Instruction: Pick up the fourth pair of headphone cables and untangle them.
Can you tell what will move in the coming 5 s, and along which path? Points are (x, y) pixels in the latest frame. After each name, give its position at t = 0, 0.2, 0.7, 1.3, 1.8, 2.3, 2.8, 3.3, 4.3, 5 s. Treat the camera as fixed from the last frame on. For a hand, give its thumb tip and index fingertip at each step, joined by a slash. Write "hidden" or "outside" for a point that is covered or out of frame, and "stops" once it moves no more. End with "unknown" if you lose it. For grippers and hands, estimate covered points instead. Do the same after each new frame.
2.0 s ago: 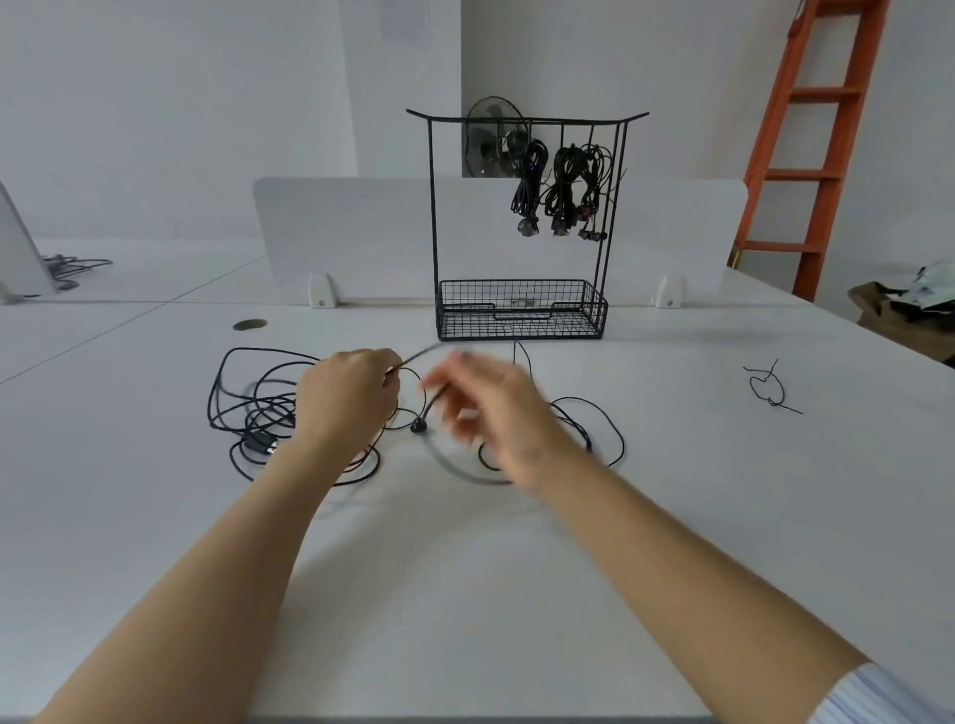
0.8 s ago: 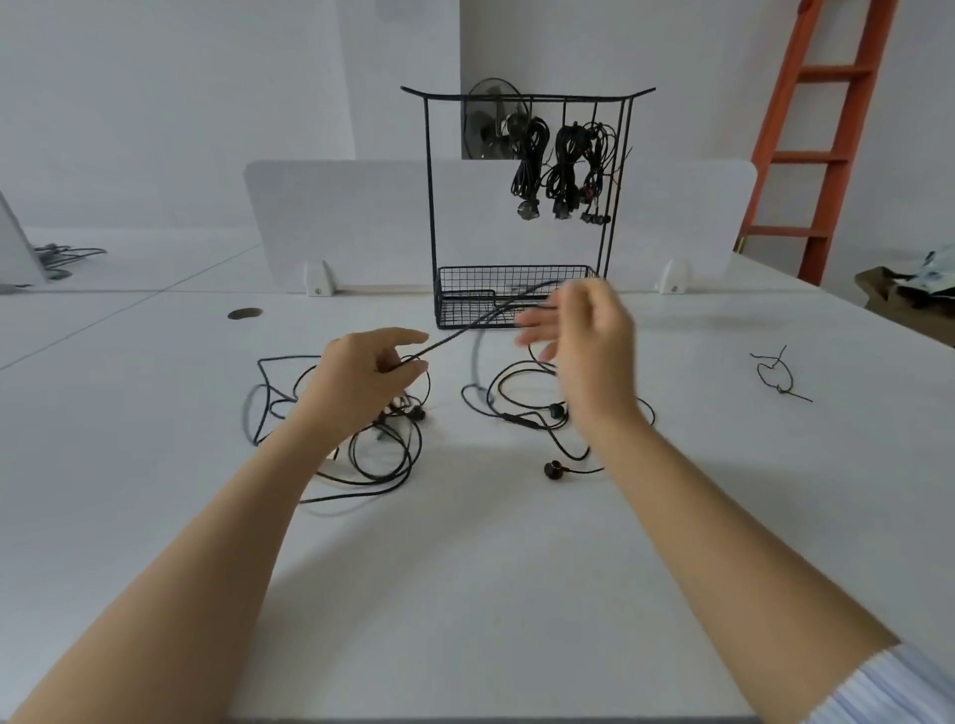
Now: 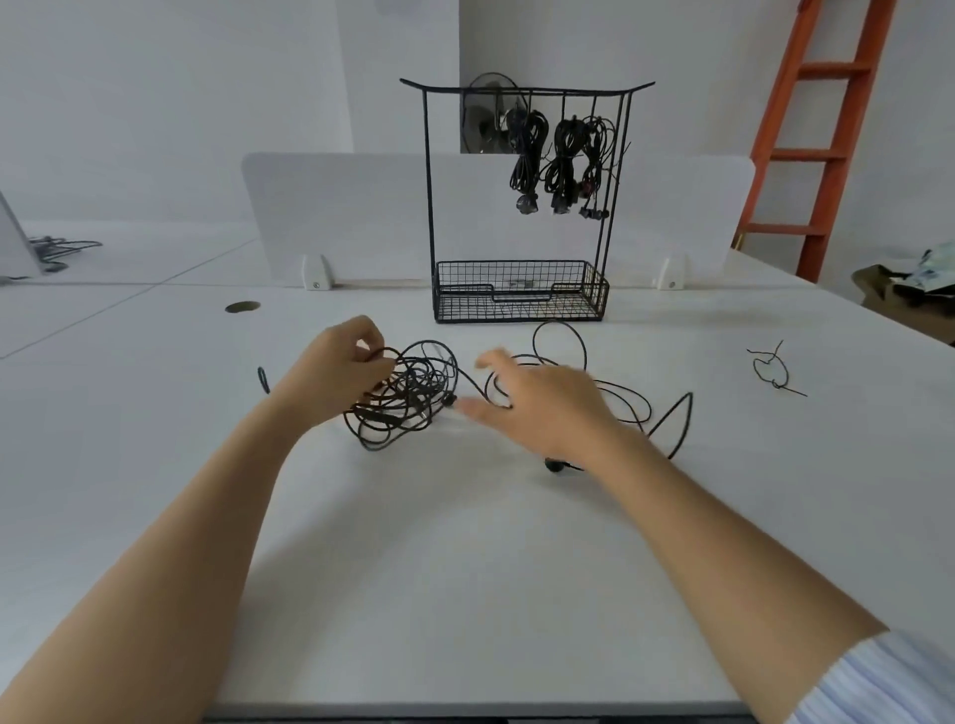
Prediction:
black USB headphone cable: (545, 381) (547, 387) (547, 387) (543, 390) (571, 381) (535, 391) (534, 387) (539, 375) (532, 393) (537, 391)
black USB headphone cable: (388, 396) (390, 396) (392, 416) (401, 426) (320, 341) (379, 392) (352, 393) (363, 406) (360, 425) (376, 434)
left hand: (386, 360)/(377, 358) (397, 353)/(374, 352) (412, 378)/(385, 366) (405, 419)/(388, 425) (241, 351)/(247, 334) (357, 337)/(303, 290) (398, 367)/(401, 374) (396, 393)/(384, 389) (483, 400)/(483, 411) (453, 375)/(458, 365)
right hand: (455, 395)/(485, 365) (474, 428)/(495, 412) (469, 398)/(487, 366) (640, 285)/(609, 306) (745, 296)/(725, 275) (501, 424)/(534, 414) (555, 358)/(559, 361) (602, 311)/(577, 289) (522, 323)/(510, 319) (529, 336)/(524, 345)

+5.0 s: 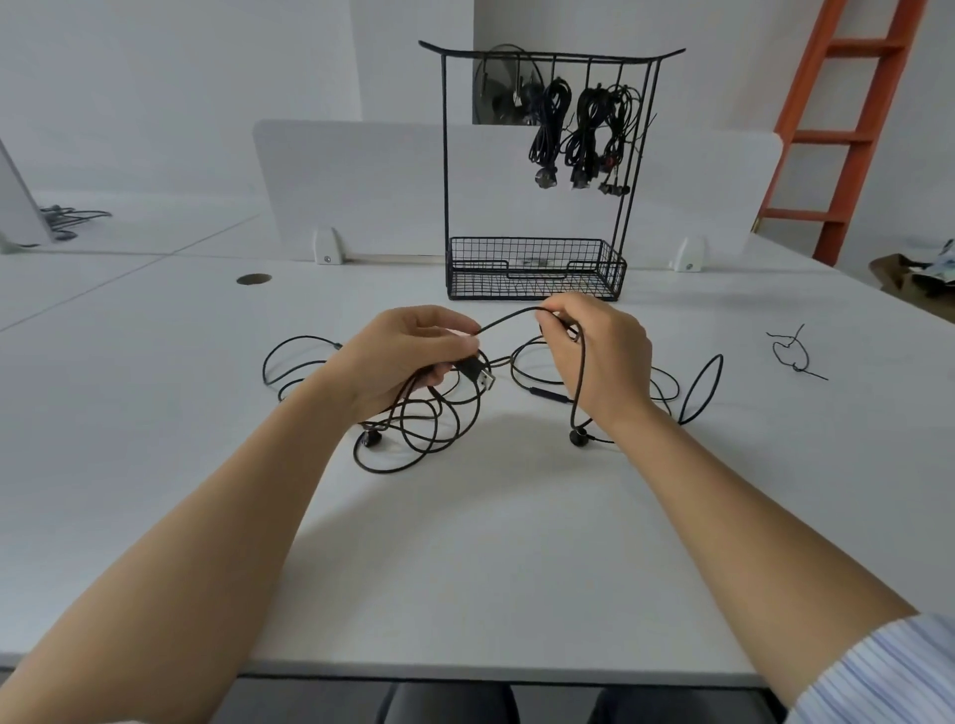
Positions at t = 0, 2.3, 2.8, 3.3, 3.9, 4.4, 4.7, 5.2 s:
black USB headphone cable: (555, 366) (604, 353) (602, 372) (601, 389) (584, 399) (598, 375) (607, 361) (613, 367)
black USB headphone cable: (391, 406) (373, 371) (356, 373) (339, 376) (342, 397) (350, 377) (333, 368) (333, 351)
left hand: (471, 348)/(476, 338) (389, 308)/(411, 319) unknown
right hand: (548, 310)/(543, 319) (712, 234)/(704, 248) unknown

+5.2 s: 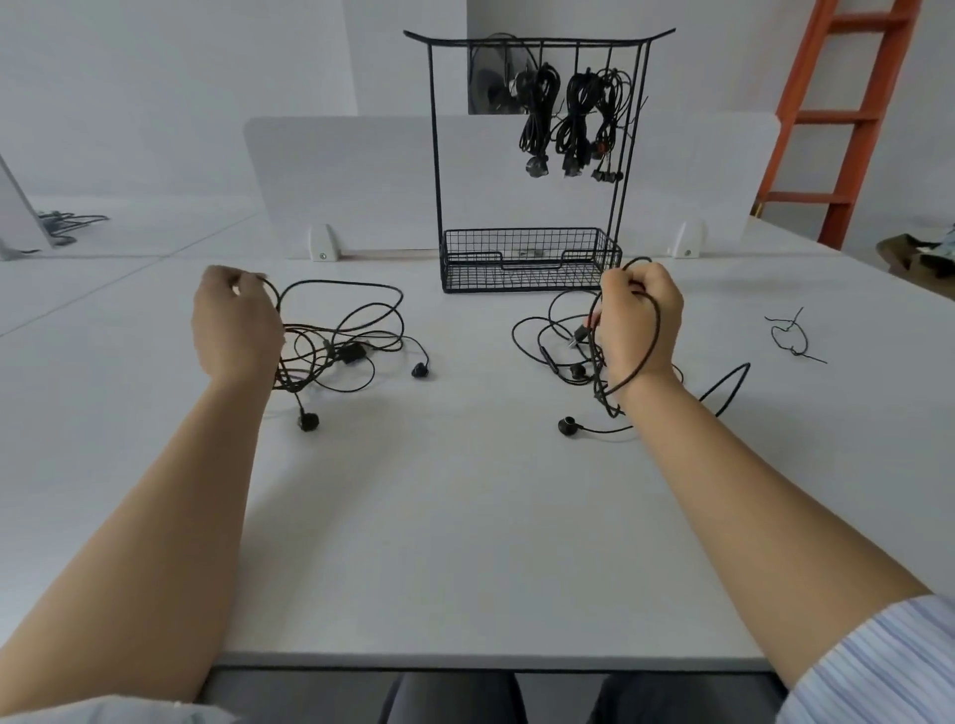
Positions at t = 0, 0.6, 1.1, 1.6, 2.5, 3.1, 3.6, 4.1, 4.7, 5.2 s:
black USB headphone cable: (604, 355) (590, 338) (584, 368) (581, 410) (546, 356) (542, 352) (539, 354) (545, 333) (527, 343) (535, 343)
black USB headphone cable: (325, 346) (273, 363) stops
left hand: (240, 281)/(253, 274) (469, 302)/(484, 339) (367, 292)/(391, 322) (411, 304)/(403, 320) (340, 279)/(382, 262) (442, 311)/(460, 322) (514, 376)/(482, 433) (435, 284)/(492, 303) (349, 287)/(338, 320) (508, 367)/(436, 403)
right hand: (605, 274)/(610, 289) (538, 265)/(521, 271) (561, 377)/(537, 317) (536, 251)/(521, 282) (519, 346)/(507, 347) (540, 313)/(534, 309) (526, 323)/(514, 321) (563, 300)/(556, 299) (527, 337)/(533, 359) (549, 278)/(538, 286)

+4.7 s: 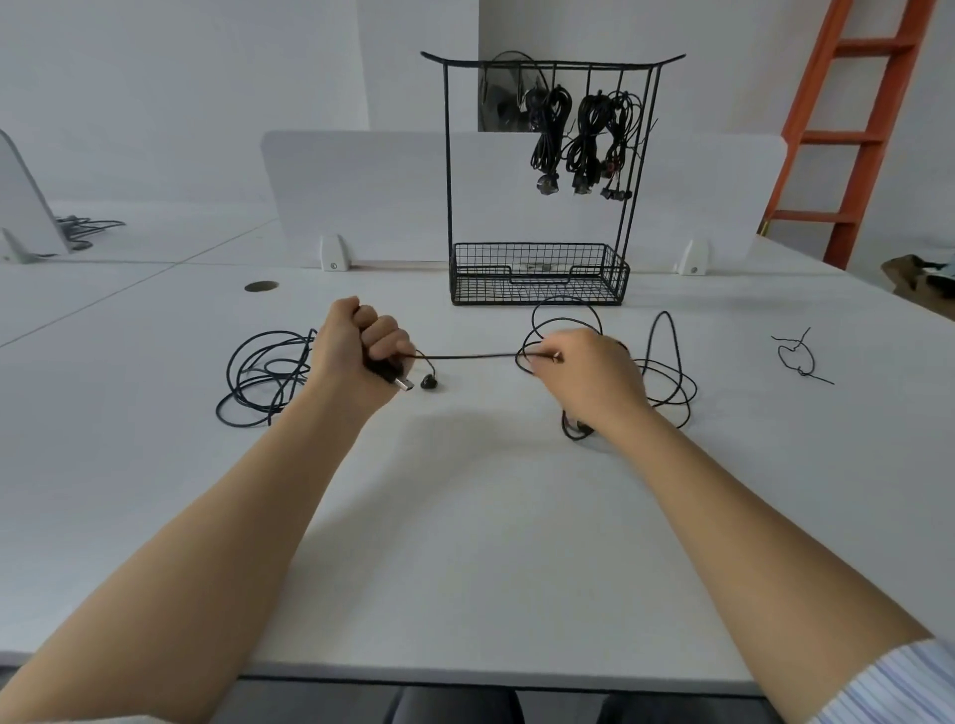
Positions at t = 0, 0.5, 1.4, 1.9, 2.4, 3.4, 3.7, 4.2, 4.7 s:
black USB headphone cable: (537, 358) (546, 359) (535, 348) (513, 350) (518, 344) (530, 351) (524, 345) (493, 370) (495, 382)
left hand: (363, 299)/(353, 332) (519, 382)/(446, 415) (426, 289)/(488, 278) (340, 297)/(340, 320) (362, 270)/(345, 317) (501, 352)/(450, 402) (476, 299)/(453, 376) (335, 281)/(352, 324) (444, 299)/(407, 348)
right hand: (537, 352)/(543, 374) (560, 296)/(550, 303) (546, 329)/(558, 366) (527, 360)/(540, 383) (569, 326)/(547, 308) (575, 336)/(566, 330) (557, 339)/(555, 338) (476, 390)/(464, 415) (490, 388)/(491, 387)

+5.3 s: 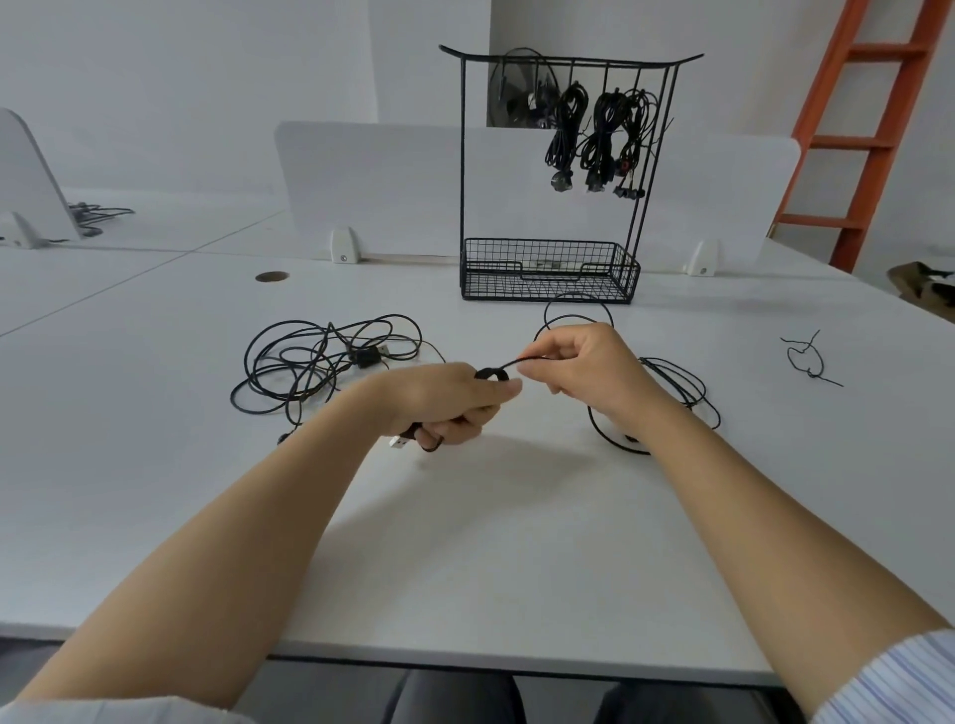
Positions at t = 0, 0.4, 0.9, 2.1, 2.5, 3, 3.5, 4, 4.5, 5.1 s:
black USB headphone cable: (515, 370) (495, 334) (478, 359) (476, 352) (475, 348) (457, 362) (492, 380) (494, 382) (492, 371) (462, 349)
left hand: (520, 386)/(466, 402) (442, 272)/(494, 288) (382, 282)/(377, 319) (479, 322)/(471, 357) (452, 286)/(498, 323) (367, 249)/(370, 312) (548, 356)/(463, 388) (488, 412)/(466, 402) (486, 392)/(474, 389) (467, 318)/(477, 356)
right hand: (514, 366)/(519, 365) (519, 346)/(509, 356) (520, 379)/(535, 400) (534, 345)/(540, 361) (488, 379)/(492, 392) (516, 368)/(516, 385) (544, 356)/(537, 368) (531, 365)/(515, 364) (531, 352)/(521, 354) (542, 335)/(553, 361)

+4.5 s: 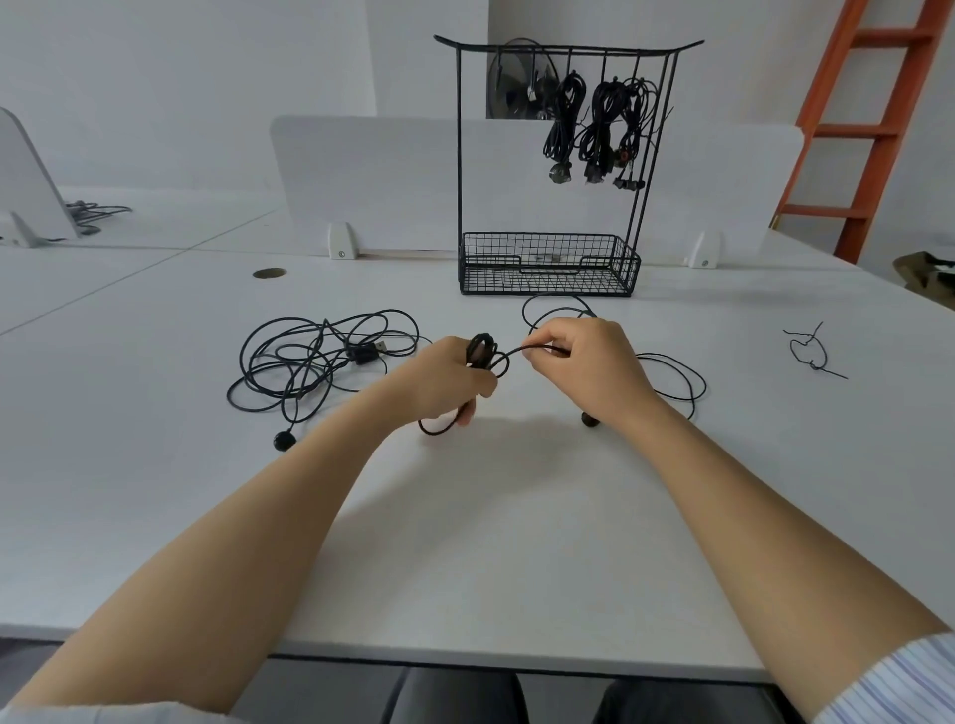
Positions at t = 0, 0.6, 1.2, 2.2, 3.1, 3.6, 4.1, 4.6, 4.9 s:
black USB headphone cable: (489, 366) (459, 345) (422, 349) (482, 381) (421, 333) (414, 346) (439, 375) (471, 379) (435, 332)
left hand: (483, 387)/(471, 384) (464, 312)/(473, 351) (404, 292)/(403, 321) (522, 406)/(460, 415) (405, 262)/(457, 297) (441, 284)/(414, 319) (494, 354)/(453, 371) (512, 393)/(460, 404) (451, 276)/(460, 334)
right hand: (528, 347)/(519, 349) (540, 329)/(551, 356) (517, 361)/(529, 376) (541, 326)/(530, 320) (497, 360)/(489, 367) (545, 351)/(522, 346) (560, 320)/(538, 309) (560, 330)/(539, 317) (554, 333)/(536, 326)

